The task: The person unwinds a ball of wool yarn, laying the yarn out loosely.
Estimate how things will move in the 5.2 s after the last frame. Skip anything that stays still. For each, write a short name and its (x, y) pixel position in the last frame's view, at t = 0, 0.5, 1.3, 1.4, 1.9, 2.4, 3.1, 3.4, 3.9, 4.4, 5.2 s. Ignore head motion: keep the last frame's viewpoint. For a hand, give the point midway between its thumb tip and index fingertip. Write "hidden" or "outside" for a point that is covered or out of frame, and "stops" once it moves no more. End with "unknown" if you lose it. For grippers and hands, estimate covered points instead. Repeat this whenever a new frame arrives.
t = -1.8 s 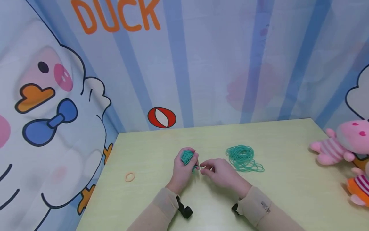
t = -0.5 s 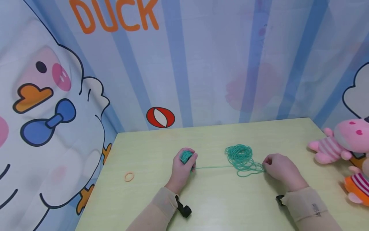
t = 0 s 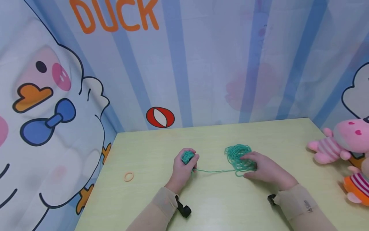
loose green yarn pile: (240, 158) (237, 147) (239, 148) (239, 148) (238, 148) (239, 149) (239, 148) (239, 148) (238, 147) (237, 149) (239, 151)
right hand: (236, 162) (232, 150) (203, 161) (207, 157) (236, 148) (252, 154) (217, 155) (200, 160) (215, 157) (237, 152) (255, 157)

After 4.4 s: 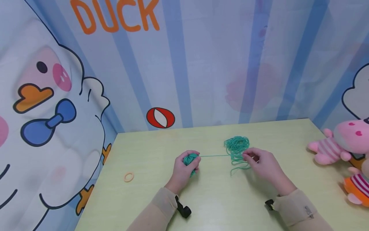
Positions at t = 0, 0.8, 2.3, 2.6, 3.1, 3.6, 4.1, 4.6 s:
right hand: (237, 153) (255, 157) (202, 158) (204, 161) (213, 156) (242, 148) (251, 157) (210, 155)

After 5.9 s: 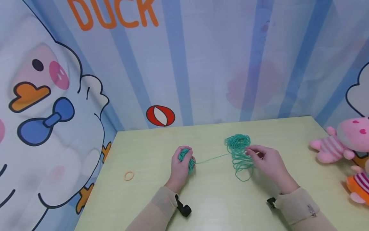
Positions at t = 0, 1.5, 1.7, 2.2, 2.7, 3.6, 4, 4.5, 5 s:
right hand: (241, 147) (200, 156) (206, 153) (233, 145) (253, 149) (207, 152) (206, 154) (234, 144) (252, 149)

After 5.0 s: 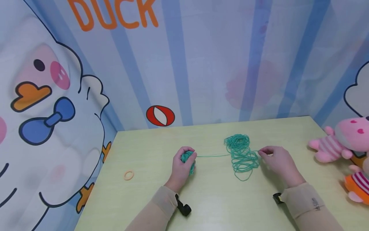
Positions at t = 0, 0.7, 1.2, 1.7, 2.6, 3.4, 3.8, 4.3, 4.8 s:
right hand: (252, 149) (207, 152) (206, 152) (235, 144) (248, 150) (199, 160) (221, 150) (246, 147) (246, 150)

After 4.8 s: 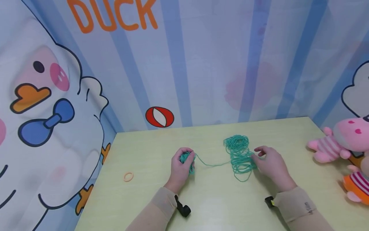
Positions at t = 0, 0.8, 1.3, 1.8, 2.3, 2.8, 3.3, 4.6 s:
right hand: (246, 151) (200, 156) (199, 157) (220, 144) (244, 144) (245, 148) (201, 152) (246, 145)

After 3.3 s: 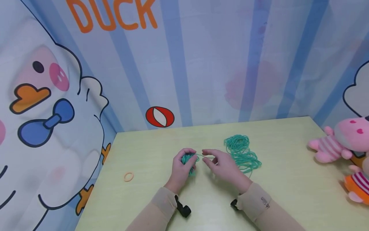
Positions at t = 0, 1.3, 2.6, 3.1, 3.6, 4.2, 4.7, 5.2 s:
right hand: (201, 152) (247, 145) (208, 150) (235, 142) (249, 144) (230, 145) (204, 157) (226, 146)

